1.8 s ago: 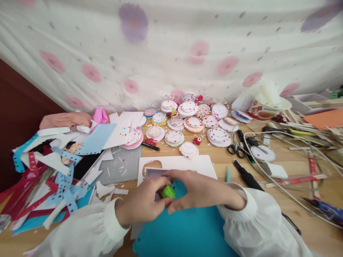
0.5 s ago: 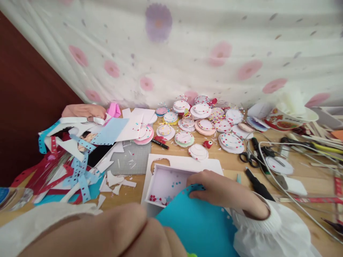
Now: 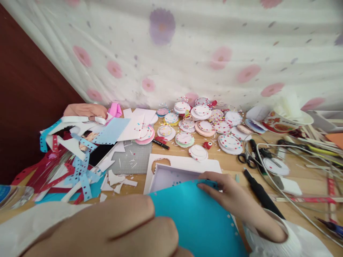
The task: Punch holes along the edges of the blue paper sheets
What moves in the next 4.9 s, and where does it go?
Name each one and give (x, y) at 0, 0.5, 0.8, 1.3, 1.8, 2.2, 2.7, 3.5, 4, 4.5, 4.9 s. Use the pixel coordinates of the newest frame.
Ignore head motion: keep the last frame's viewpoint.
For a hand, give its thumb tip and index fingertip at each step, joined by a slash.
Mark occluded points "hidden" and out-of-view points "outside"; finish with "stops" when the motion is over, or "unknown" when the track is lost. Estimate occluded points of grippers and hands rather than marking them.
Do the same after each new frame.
small green craft hole punch: hidden (144, 213) (162, 180) (172, 177) (188, 175) (183, 162) (178, 170) (175, 172) (176, 173) (178, 181) (176, 183)
blue paper sheet with punched edges: (196, 221) (187, 228) (185, 229) (176, 226) (180, 217) (180, 207) (181, 206) (180, 208) (179, 209) (178, 213) (177, 215)
right hand: (200, 184)/(196, 185) (211, 200)/(208, 200) (209, 198)/(205, 195) (180, 187)/(169, 173) (189, 178)/(188, 170) (177, 166)/(177, 156) (177, 180)/(173, 169) (174, 177)/(171, 169) (174, 179)/(171, 170) (177, 195)/(170, 180) (173, 196)/(170, 184)

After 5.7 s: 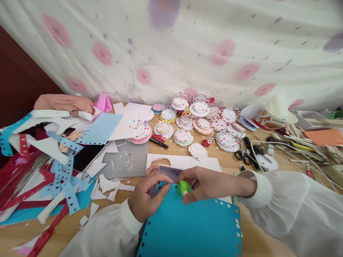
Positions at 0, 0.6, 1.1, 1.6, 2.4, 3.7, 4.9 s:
small green craft hole punch: (184, 188) (183, 187) (183, 187) (183, 188) (185, 193) (189, 184) (188, 198)
blue paper sheet with punched edges: (189, 223) (189, 222) (189, 223) (188, 224) (189, 237) (180, 237) (179, 235)
left hand: (169, 183)/(171, 185) (168, 183)/(172, 185) (168, 183)/(172, 185) (174, 188)/(174, 173) (199, 220)/(183, 199) (171, 203)/(151, 207) (169, 200)/(159, 207)
right hand: (182, 205)/(179, 193) (181, 205)/(180, 195) (181, 203)/(184, 193) (182, 201)/(181, 191) (191, 203)/(178, 193) (189, 189)/(184, 194) (187, 216)/(186, 204)

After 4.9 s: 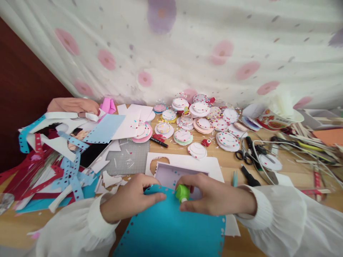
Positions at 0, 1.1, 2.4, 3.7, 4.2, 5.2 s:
small green craft hole punch: (182, 193) (186, 175) (188, 189) (184, 182) (185, 190) (183, 191)
right hand: (180, 209)/(181, 199) (187, 163)/(179, 186) (186, 204)/(182, 188) (187, 181)/(179, 190) (184, 199)/(181, 194) (178, 205)/(180, 196)

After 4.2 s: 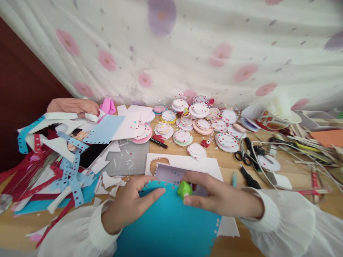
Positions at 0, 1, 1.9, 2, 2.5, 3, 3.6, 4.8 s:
small green craft hole punch: (185, 190) (183, 192) (178, 192) (178, 192) (180, 191) (184, 176) (208, 203) (162, 163)
blue paper sheet with punched edges: (169, 223) (172, 224) (172, 229) (172, 229) (174, 228) (171, 234) (183, 233) (180, 214)
left hand: (164, 188)/(164, 187) (167, 190)/(168, 190) (191, 217)/(172, 195) (191, 216)/(172, 197) (189, 220)/(174, 194) (174, 210)/(160, 217) (159, 206)/(155, 213) (171, 164)/(168, 159)
right hand: (183, 200)/(181, 195) (178, 205)/(180, 196) (180, 202)/(177, 198) (180, 202)/(178, 199) (179, 202)/(178, 195) (184, 172)/(177, 179) (211, 214)/(198, 194) (187, 183)/(183, 184)

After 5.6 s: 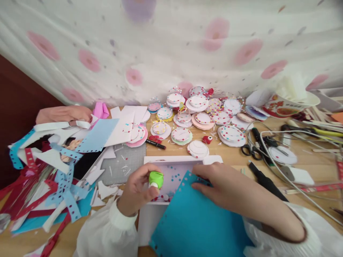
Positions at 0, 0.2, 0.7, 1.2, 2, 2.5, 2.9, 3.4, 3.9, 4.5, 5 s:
small green craft hole punch: (156, 180) (160, 182) (151, 177) (158, 193) (166, 201) (169, 195) (168, 195) (169, 196) (173, 199) (176, 198) (179, 204)
blue paper sheet with punched edges: (197, 222) (192, 222) (192, 219) (193, 228) (199, 233) (200, 232) (200, 230) (197, 229) (202, 228) (202, 240) (209, 256)
left hand: (159, 189)/(161, 176) (162, 190)/(163, 176) (148, 180)/(160, 173) (155, 200)/(166, 189) (174, 227)/(171, 194) (172, 206)/(177, 193) (177, 210)/(174, 186) (178, 205)/(174, 191) (185, 209)/(179, 193) (185, 207)/(182, 192) (178, 210)/(180, 206)
right hand: (197, 183)/(200, 187) (192, 181)/(198, 186) (190, 178)/(200, 188) (190, 182)/(200, 193) (184, 185)/(187, 189) (186, 185)/(188, 187) (185, 183)/(186, 186) (183, 181)/(183, 184) (182, 221)/(175, 179) (182, 228)/(168, 187) (185, 221)/(176, 200)

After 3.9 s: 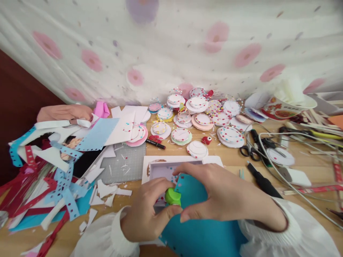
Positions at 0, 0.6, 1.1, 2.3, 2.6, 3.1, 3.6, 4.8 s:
small green craft hole punch: (173, 197) (176, 195) (179, 203) (159, 172) (162, 169) (173, 183) (197, 168) (181, 183)
blue paper sheet with punched edges: (201, 225) (200, 237) (207, 253) (202, 226) (191, 240) (187, 244) (188, 229) (181, 229)
left hand: (184, 206)/(178, 191) (184, 205)/(182, 190) (178, 208)/(180, 204) (166, 173)/(169, 172) (170, 174)/(170, 172) (180, 200)/(179, 176) (166, 188)/(170, 182) (166, 189)/(169, 190)
right hand: (181, 218)/(175, 178) (181, 225)/(167, 185) (183, 219)/(175, 198) (196, 176)/(194, 172) (192, 190)/(190, 187) (179, 189)/(168, 180) (187, 181)/(184, 161) (178, 201)/(178, 185)

